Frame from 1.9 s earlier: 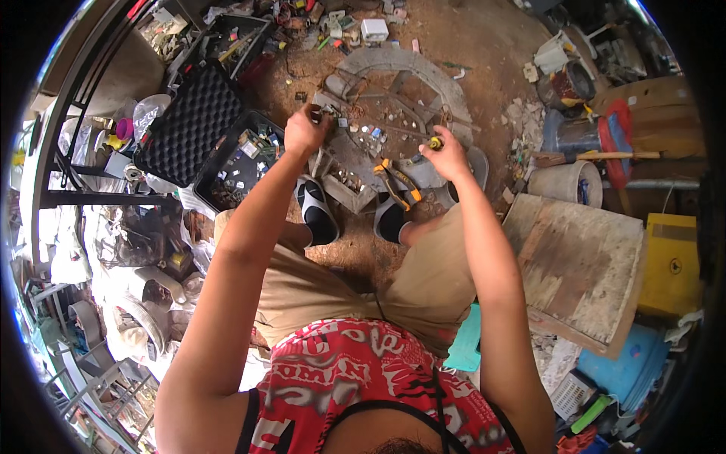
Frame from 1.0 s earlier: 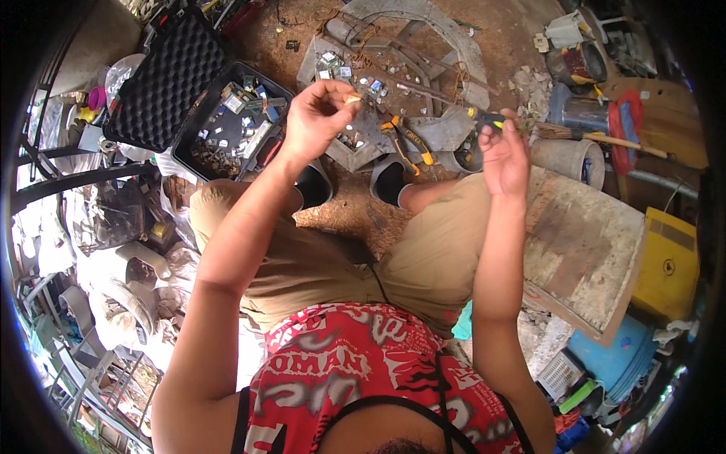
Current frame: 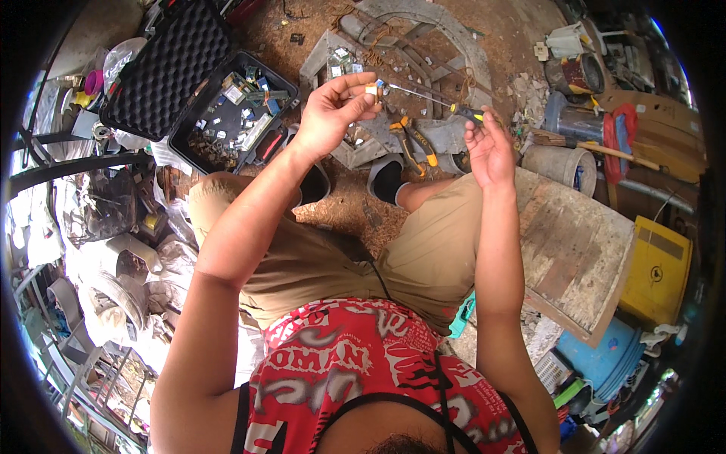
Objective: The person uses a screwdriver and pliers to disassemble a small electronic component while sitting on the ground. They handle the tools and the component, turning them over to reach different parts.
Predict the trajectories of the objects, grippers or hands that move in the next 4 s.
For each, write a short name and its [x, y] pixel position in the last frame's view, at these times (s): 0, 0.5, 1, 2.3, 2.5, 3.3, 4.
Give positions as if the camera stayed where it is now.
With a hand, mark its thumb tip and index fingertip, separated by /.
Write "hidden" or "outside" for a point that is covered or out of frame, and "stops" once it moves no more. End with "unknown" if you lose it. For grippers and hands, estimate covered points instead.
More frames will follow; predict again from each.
yellow and black screwdriver: [453, 108] [461, 107] [443, 106] [392, 84] [391, 84] [383, 73] [377, 67]
small electronic component with yellow label: [371, 91] [370, 98] [368, 94] [347, 107] [347, 107] [348, 107] hidden
left hand: [368, 96]/[372, 77] [373, 106]/[371, 94] [371, 100]/[359, 91] [355, 111]/[352, 98] [354, 111]/[351, 98] [360, 110]/[355, 101] [363, 108]/[353, 103]
right hand: [489, 117]/[484, 108] [482, 112]/[493, 95] [473, 103]/[479, 89] [401, 93]/[398, 56] [397, 96]/[394, 56] [391, 85]/[385, 39] [384, 78]/[381, 31]

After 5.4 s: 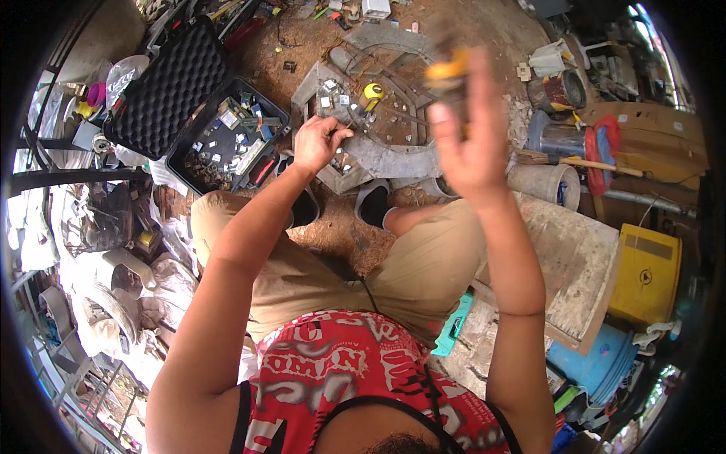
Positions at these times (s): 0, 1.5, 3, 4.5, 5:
yellow and black screwdriver: [368, 100] [405, 174] [399, 169] [378, 133] [387, 134]
orange and black pliers: [450, 85] [392, 157] stops
small electronic component with yellow label: hidden [350, 128] [354, 120] [366, 134] [371, 137]
left hand: [351, 134]/[338, 131] [352, 134]/[351, 125] [352, 126]/[351, 104] [363, 141]/[370, 116] [361, 136]/[365, 131]
right hand: [433, 104]/[478, 47] [424, 201]/[420, 166] [407, 182]/[400, 155] [377, 143]/[384, 126] [381, 144]/[391, 122]

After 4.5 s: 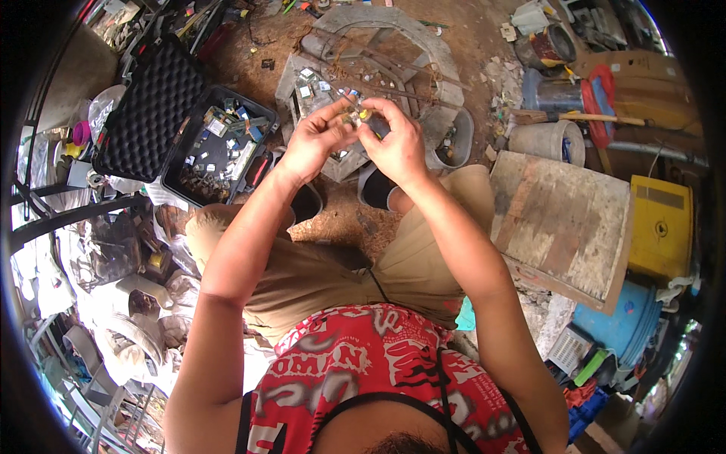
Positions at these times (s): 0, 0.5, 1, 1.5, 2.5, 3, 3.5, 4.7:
yellow and black screwdriver: [362, 113] [371, 113] [378, 109] [404, 99] [497, 101] [514, 130] [435, 115] [365, 88]
small electronic component with yellow label: [351, 117] [356, 118] [351, 119] [345, 113] hidden hidden hidden [307, 93]
small green circuit board with metal shield: [305, 91] [305, 91] [305, 91] [305, 91] [305, 91] [305, 92] [324, 100] [325, 119]
left hand: [349, 124]/[352, 98] [346, 120]/[349, 114] [343, 120]/[347, 116] [340, 116]/[342, 115] [302, 94]/[296, 88] [304, 100]/[293, 89] [323, 106]/[318, 104] [329, 124]/[325, 117]
right hand: [363, 124]/[367, 105] [367, 124]/[373, 100] [363, 116]/[357, 113] [390, 107]/[391, 105] [478, 101]/[481, 99] [499, 126]/[500, 123] [444, 127]/[445, 101] [356, 101]/[362, 65]

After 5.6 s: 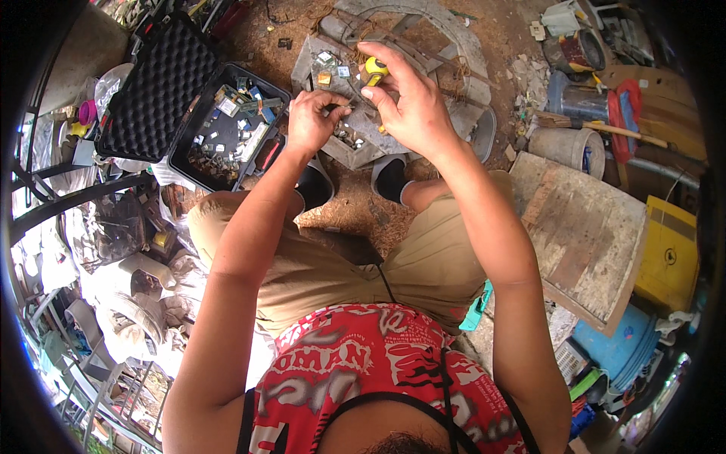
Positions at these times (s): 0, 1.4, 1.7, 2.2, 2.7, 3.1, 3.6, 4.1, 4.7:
yellow and black screwdriver: [372, 75] [342, 72] [343, 72] [355, 76] [363, 79] [364, 84] [363, 86] [377, 89] [398, 136]
orange and black pliers: [386, 131] hidden hidden [396, 128] [393, 72] [424, 60] [405, 87] [393, 113] [392, 106]
right hand: [367, 92]/[365, 47] [350, 87]/[327, 41] [341, 94]/[341, 30] [406, 152]/[419, 119] [404, 123]/[428, 61] [400, 116]/[440, 30] [407, 124]/[435, 69] [386, 136]/[404, 105] [408, 170]/[412, 124]

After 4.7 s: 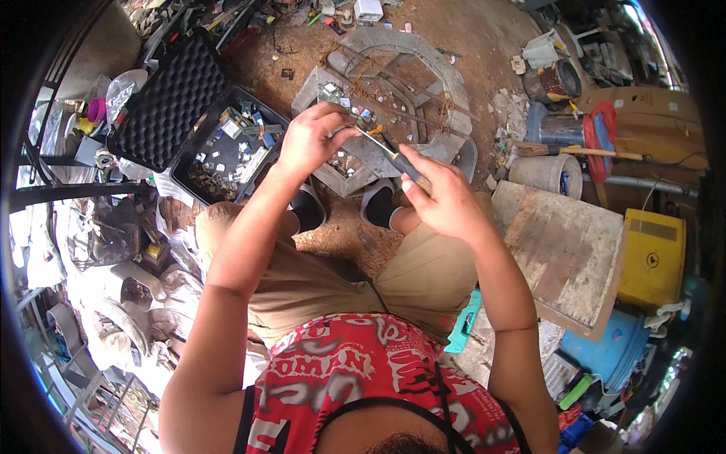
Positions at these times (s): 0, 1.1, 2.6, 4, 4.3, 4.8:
yellow and black screwdriver: [394, 157] [396, 328] [396, 314] [395, 323] [388, 315] [388, 314]
small green circuit board with metal shield: [349, 123] [316, 297] [336, 280] [313, 282] stops
left hand: [353, 133]/[350, 120] [324, 292]/[320, 287] [342, 289]/[333, 264] [307, 301]/[288, 238] [314, 304]/[298, 239] [313, 301]/[304, 250]
right hand: [402, 185]/[405, 148] [414, 337]/[407, 326] [414, 324]/[407, 318] [428, 333]/[411, 327] [418, 324]/[401, 320] [417, 325]/[400, 323]

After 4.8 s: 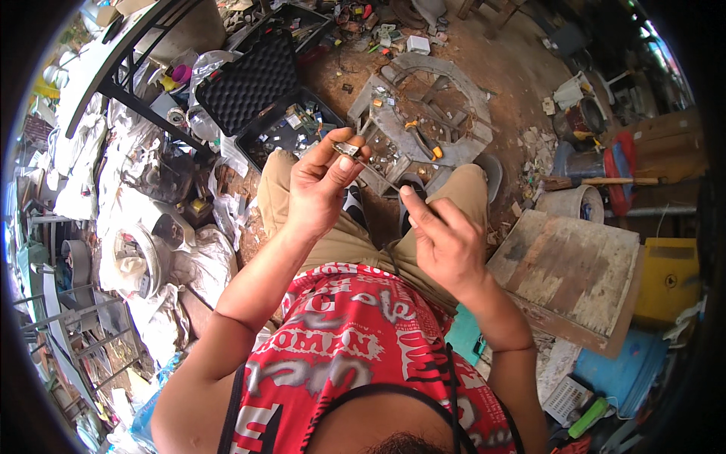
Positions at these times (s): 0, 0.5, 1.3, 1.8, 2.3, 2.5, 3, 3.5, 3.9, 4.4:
yellow and black screwdriver: [398, 190] [399, 194] [420, 167] [401, 151] [420, 155] [426, 162] [451, 172] [435, 176] [515, 168] [509, 201]
small green circuit board with metal shield: [347, 150] [353, 158] [372, 182] [383, 190] [380, 194] [377, 182] [373, 184] [389, 190] [486, 160] hidden
left hand: [344, 162]/[347, 132] [352, 172]/[352, 137] [368, 182]/[382, 162] [376, 193]/[376, 152] [375, 190]/[369, 154] [371, 182]/[380, 160] [368, 186]/[378, 167] [384, 195]/[389, 160] [422, 179]/[421, 151] [379, 104]/[380, 96]
right hand: [423, 219]/[406, 188] [420, 221]/[407, 190] [410, 188]/[414, 160] [388, 171]/[387, 156] [400, 169]/[404, 157] [408, 171]/[411, 162] [438, 178]/[438, 173] [422, 180]/[422, 176] [495, 162]/[498, 160] [499, 196]/[500, 196]

